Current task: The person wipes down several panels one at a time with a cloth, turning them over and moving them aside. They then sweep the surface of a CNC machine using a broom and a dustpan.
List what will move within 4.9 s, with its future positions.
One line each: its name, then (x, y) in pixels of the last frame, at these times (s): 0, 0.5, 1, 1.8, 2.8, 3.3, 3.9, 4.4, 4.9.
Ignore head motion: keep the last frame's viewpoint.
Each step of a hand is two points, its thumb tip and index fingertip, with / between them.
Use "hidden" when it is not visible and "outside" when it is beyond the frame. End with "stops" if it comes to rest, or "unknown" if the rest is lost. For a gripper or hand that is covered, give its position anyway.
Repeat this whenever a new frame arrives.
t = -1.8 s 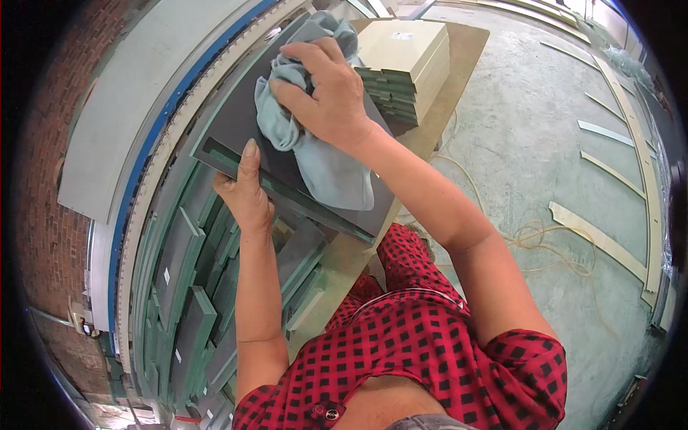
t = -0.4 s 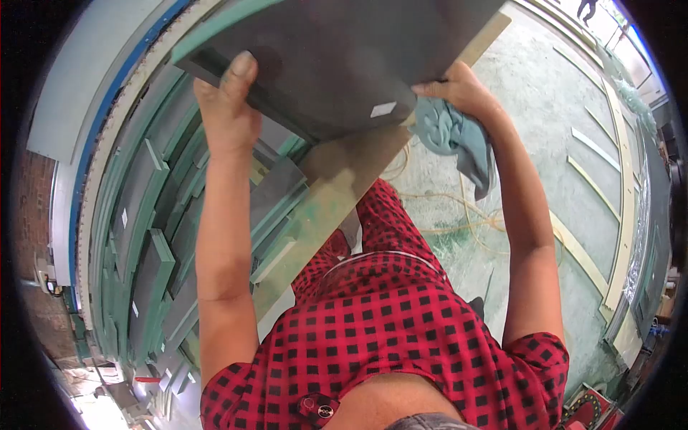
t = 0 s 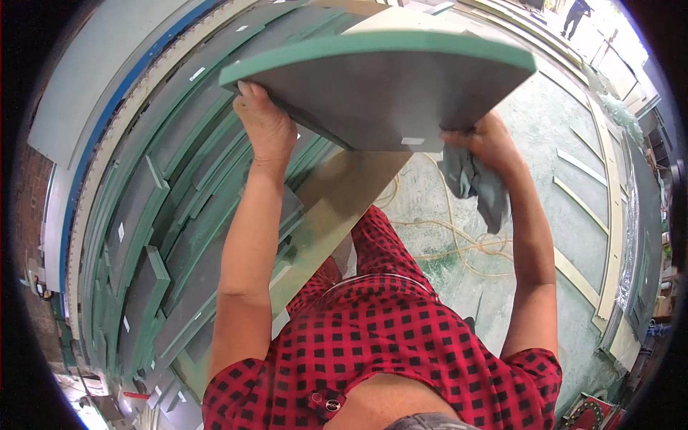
light blue cloth: (473, 181) (442, 240) (431, 265) (235, 256) (226, 224) (379, 163) (456, 189) (369, 156) (459, 224)
gray panel with green edges: (376, 91) (323, 179) (291, 217) (321, 212) (310, 220) (293, 224) (297, 217) (286, 221) (281, 226)
left hand: (277, 87)/(257, 65) (224, 133)/(193, 109) (205, 195)/(188, 173) (196, 229)/(200, 192) (170, 223)/(187, 200) (205, 219)/(187, 203) (206, 219)/(184, 198) (205, 220)/(185, 198) (199, 219)/(182, 200)
right hand: (447, 136)/(458, 129) (408, 207)/(416, 183) (397, 225)/(400, 201) (228, 255)/(219, 234) (206, 194)/(199, 174) (365, 139)/(365, 137) (453, 154)/(455, 158) (343, 151)/(355, 141) (443, 193)/(443, 189)

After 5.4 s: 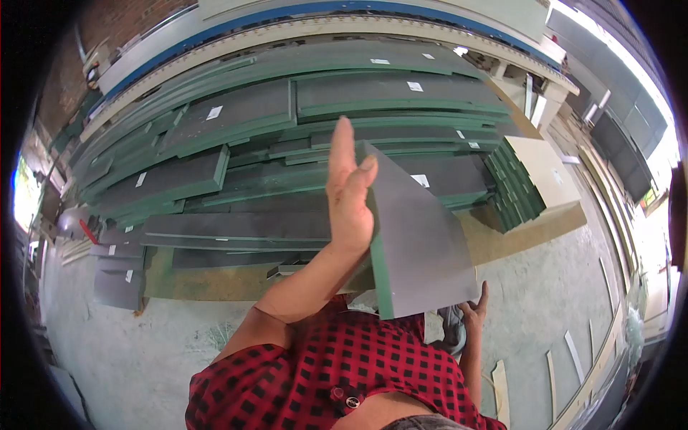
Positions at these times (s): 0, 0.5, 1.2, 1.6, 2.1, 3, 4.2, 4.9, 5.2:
light blue cloth: (451, 328) (449, 327) (451, 319) (455, 317) (356, 264) (363, 224) (450, 240) stops
gray panel with green edges: (419, 236) (438, 236) (409, 236) (400, 227) (286, 229) (257, 221) (253, 217) stops
left hand: (368, 168)/(340, 125) (410, 184)/(393, 113) (347, 192)/(357, 189) (295, 220)/(303, 220) (196, 260)/(203, 255) (193, 255)/(198, 245) (318, 102)/(320, 116) (355, 120)/(361, 130) (335, 111)/(350, 117)
right hand: (459, 303)/(484, 283) (459, 299)/(475, 280) (462, 293)/(478, 272) (469, 275)/(495, 245) (340, 229)/(345, 187) (346, 204)/(356, 171) (442, 238)/(456, 231) stops

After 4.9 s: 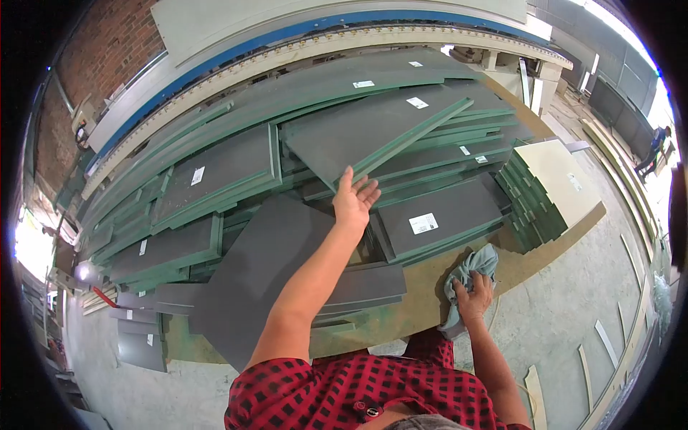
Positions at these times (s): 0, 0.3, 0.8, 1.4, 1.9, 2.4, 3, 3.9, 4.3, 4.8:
light blue cloth: (469, 279) (469, 281) (461, 288) (461, 290) (460, 296) (458, 345) (469, 372) (502, 375) (390, 321) (320, 309)
gray panel with green edges: (371, 129) (372, 131) (360, 136) (362, 168) (339, 232) (365, 290) (406, 301) (396, 305) stops
left hand: (343, 170)/(353, 177) (318, 165)/(337, 165) (335, 166)/(341, 163) (349, 217)/(352, 223) (299, 293)/(305, 305) (275, 345)/(272, 349) (311, 354)/(317, 327) (321, 318)/(334, 309) (305, 301)/(334, 287) (257, 308)/(311, 282)
right hand: (458, 283)/(472, 274) (456, 283)/(471, 274) (453, 283)/(468, 273) (455, 283)/(470, 273) (468, 257)/(472, 248) (486, 291)/(471, 287) (502, 335)/(486, 328) (522, 332)/(507, 329) (393, 316)/(403, 286) (304, 326)/(300, 298)

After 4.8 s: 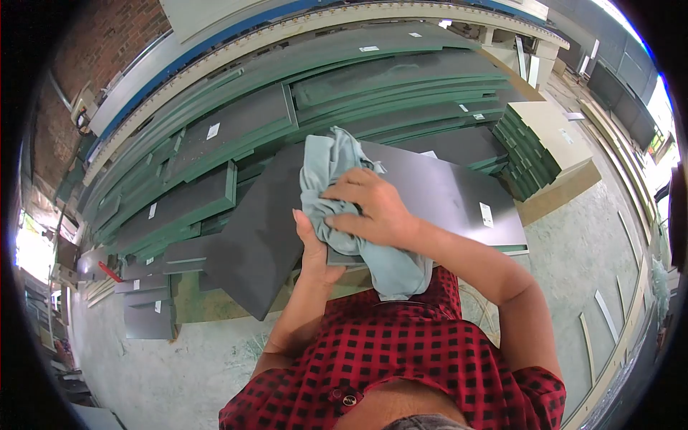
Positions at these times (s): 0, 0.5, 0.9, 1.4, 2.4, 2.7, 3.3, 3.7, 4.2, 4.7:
light blue cloth: (349, 204) (432, 205) (518, 254) (453, 207) (512, 216) (531, 247) (512, 215) (474, 230) (488, 242) (558, 129)
gray panel with green edges: (419, 199) (412, 210) (431, 217) (439, 214) (427, 205) (420, 204) (403, 208) (399, 208) (410, 213) (420, 209)
left hand: (288, 212)/(337, 190) (341, 245)/(345, 207) (336, 238)/(341, 214) (337, 239)/(341, 210) (344, 241)/(344, 201) (339, 247)/(341, 215) (339, 252)/(341, 217) (339, 250)/(343, 217) (339, 252)/(340, 216) (333, 252)/(333, 218)
right hand: (334, 223)/(331, 195) (429, 153)/(431, 149) (533, 234)/(534, 236) (443, 235)/(450, 199) (519, 222)/(527, 224) (543, 245)/(546, 245) (533, 187)/(516, 178) (479, 223)/(479, 200) (499, 231)/(500, 222) (572, 111)/(583, 106)

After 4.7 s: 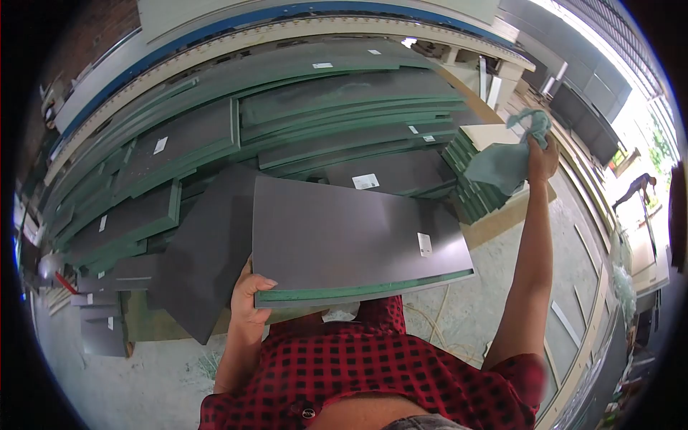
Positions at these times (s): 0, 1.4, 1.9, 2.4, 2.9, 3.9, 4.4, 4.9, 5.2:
gray panel with green edges: (353, 242) (367, 217) (363, 209) (286, 165) (290, 137) (330, 104) stops
left hand: (263, 284)/(264, 248) (276, 152)/(318, 151) (246, 156)/(301, 155) (190, 237)/(208, 200) (292, 178)/(311, 165) (299, 112)/(318, 113) (298, 112)/(315, 128) (135, 241)/(138, 234) (163, 321)/(167, 322)
right hand: (528, 137)/(541, 132) (435, 270)/(437, 247) (448, 250)/(456, 235) (361, 151)/(395, 108) (323, 76)/(329, 63) (389, 136)/(388, 111) (371, 143)/(379, 128) (289, 216)/(299, 195) (270, 218)/(289, 212)

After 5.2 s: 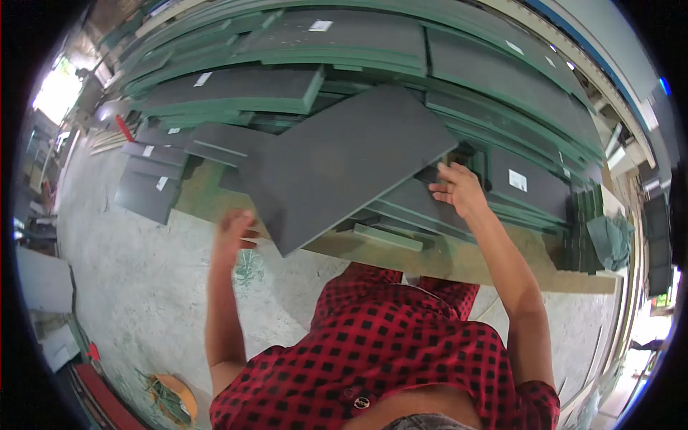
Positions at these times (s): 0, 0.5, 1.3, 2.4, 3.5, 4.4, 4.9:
light blue cloth: (611, 242) (611, 242) (611, 242) (611, 242) (611, 238) (537, 216) (555, 318)
gray panel with green edges: (344, 161) (343, 160) (484, 129) (518, 83) (539, 101) stops
left hand: (247, 213)/(247, 214) (281, 223)/(279, 209) (369, 131)/(377, 114) (463, 88)/(455, 64) (450, 202)/(448, 162) (538, 196)/(549, 204) (416, 247)/(420, 198)
right hand: (440, 166)/(447, 167) (432, 146)/(437, 155) (566, 163)/(562, 164) (582, 124)/(578, 128) (612, 241)/(622, 237) (535, 247)/(558, 235) (566, 323)/(571, 315)

